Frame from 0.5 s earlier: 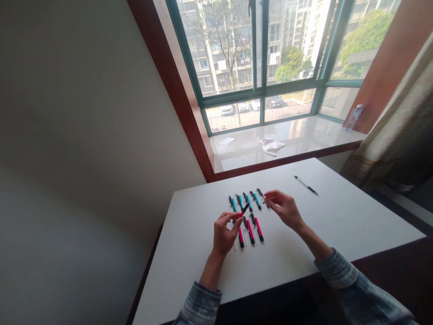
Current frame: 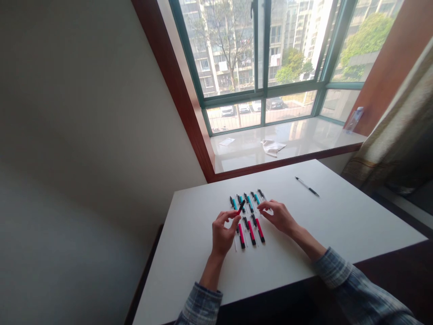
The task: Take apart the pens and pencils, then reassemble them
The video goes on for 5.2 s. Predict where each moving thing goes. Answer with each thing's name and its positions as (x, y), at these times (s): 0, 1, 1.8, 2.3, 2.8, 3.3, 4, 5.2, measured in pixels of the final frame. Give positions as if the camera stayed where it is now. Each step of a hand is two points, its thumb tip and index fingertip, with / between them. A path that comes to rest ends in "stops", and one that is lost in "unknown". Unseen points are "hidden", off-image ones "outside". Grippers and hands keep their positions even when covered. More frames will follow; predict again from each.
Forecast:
black pen grip section: (242, 206) (246, 209) (249, 214) (246, 212) (245, 213) (244, 213) (253, 193) (265, 216)
thin pen refill: hidden hidden hidden hidden hidden hidden (248, 213) (241, 206)
left hand: (239, 216)/(240, 212) (242, 219)/(243, 215) (245, 220)/(247, 216) (246, 220)/(246, 218) (244, 220)/(245, 217) (244, 220)/(244, 218) (245, 221)/(246, 221) (241, 219)/(242, 217)
right hand: (261, 211)/(257, 210) (255, 211)/(259, 213) (249, 211)/(251, 213) (249, 210)/(247, 197) (248, 212)/(246, 195) (247, 211)/(246, 194) (255, 194)/(254, 181) (267, 220)/(264, 211)

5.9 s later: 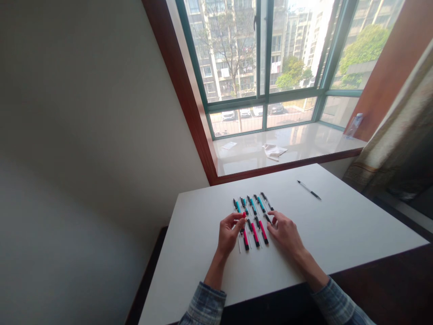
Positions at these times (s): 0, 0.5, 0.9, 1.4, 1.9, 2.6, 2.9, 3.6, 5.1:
thin pen refill: (246, 207) (252, 213) (260, 211) (254, 222) (254, 227) (272, 232) (270, 232) stops
left hand: (246, 218)/(246, 217) (250, 221)/(250, 220) (250, 222)/(250, 222) (248, 220)/(248, 221) (252, 225)/(252, 228) (245, 218)/(245, 220) stops
right hand: (270, 222)/(267, 215) (257, 218)/(254, 214) (263, 209)/(259, 210) (255, 223)/(251, 224) (252, 230)/(251, 233) (272, 235)/(271, 230) (269, 232)/(265, 226) (276, 236)/(268, 233) (273, 238)/(266, 237)

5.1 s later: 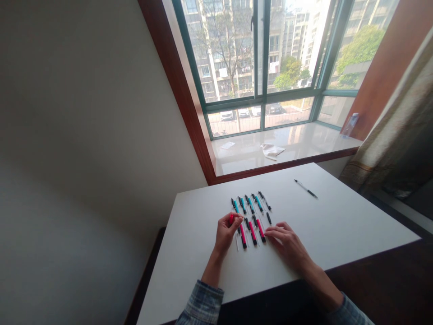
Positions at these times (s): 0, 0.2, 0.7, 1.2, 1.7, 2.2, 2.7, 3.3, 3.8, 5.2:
left hand: (243, 217)/(242, 220) (243, 218)/(243, 220) (243, 217)/(242, 220) (243, 218)/(242, 221) (244, 217)/(243, 220) (243, 217)/(243, 220) (242, 218)/(244, 219) (245, 220)/(246, 226) (249, 222)/(250, 229) (246, 220)/(248, 223)
right hand: (270, 236)/(263, 236) (272, 226)/(270, 223) (269, 220)/(268, 220) (268, 219)/(267, 219) (267, 220)/(266, 220) (267, 220)/(266, 220) (267, 219)/(266, 218) (249, 228)/(242, 219) (247, 227)/(240, 221) (270, 218)/(265, 214)

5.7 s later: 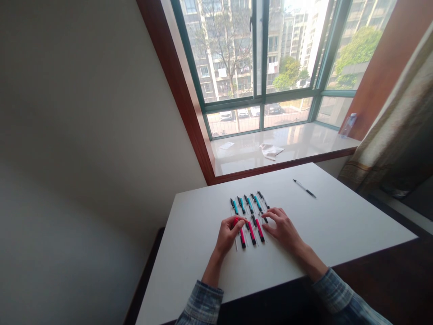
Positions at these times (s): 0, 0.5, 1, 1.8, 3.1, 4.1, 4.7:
left hand: (245, 220)/(248, 223) (245, 220)/(248, 223) (245, 220)/(248, 223) (245, 221)/(247, 223) (241, 218)/(246, 217) (242, 217)/(244, 210) (240, 215)/(239, 210)

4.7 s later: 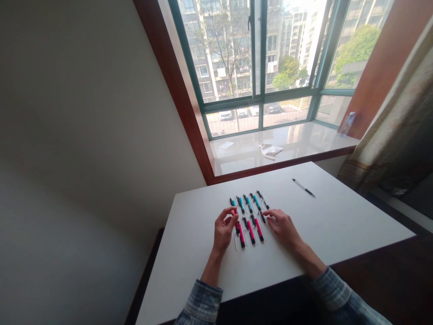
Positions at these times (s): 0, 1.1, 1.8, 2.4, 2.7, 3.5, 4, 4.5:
red pen barrel: (234, 213) (253, 219) (275, 217) (270, 226) stops
left hand: (239, 214)/(238, 209) (249, 223)/(248, 221) (247, 221)/(245, 220) (247, 222)/(244, 221) (247, 222)/(245, 221) (248, 223)/(247, 222) (250, 226)/(250, 225) (247, 222)/(246, 215)
right hand: (270, 217)/(263, 215) (263, 215)/(260, 211) (282, 224)/(275, 217) (276, 234)/(270, 229) (274, 234)/(268, 228) (272, 233)/(266, 227) (252, 226)/(250, 224) (262, 214)/(259, 216)

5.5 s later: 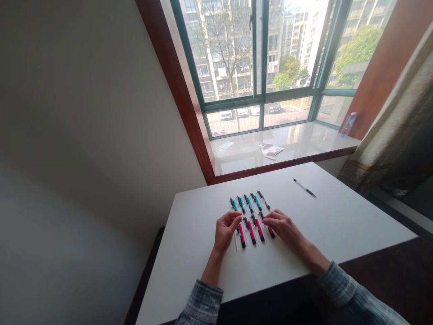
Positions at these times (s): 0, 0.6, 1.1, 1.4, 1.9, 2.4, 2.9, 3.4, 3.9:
clear pen with black grip: (304, 188) (304, 188) (304, 188) (304, 188) (302, 185) (247, 212) (246, 215) stops
left hand: (243, 217)/(242, 215) (242, 217)/(242, 216) (243, 217)/(243, 216) (242, 217)/(239, 221) (239, 217)/(238, 220) (240, 220)/(236, 210) (244, 220)/(246, 218) (244, 220)/(247, 225) (242, 219)/(247, 223)
right hand: (267, 223)/(261, 226) (266, 224)/(261, 225) (265, 222)/(262, 222) (303, 195)/(305, 194) (309, 190)/(310, 192) (255, 203)/(257, 214) (254, 206)/(257, 216) (255, 210)/(252, 209) (254, 209)/(251, 203)

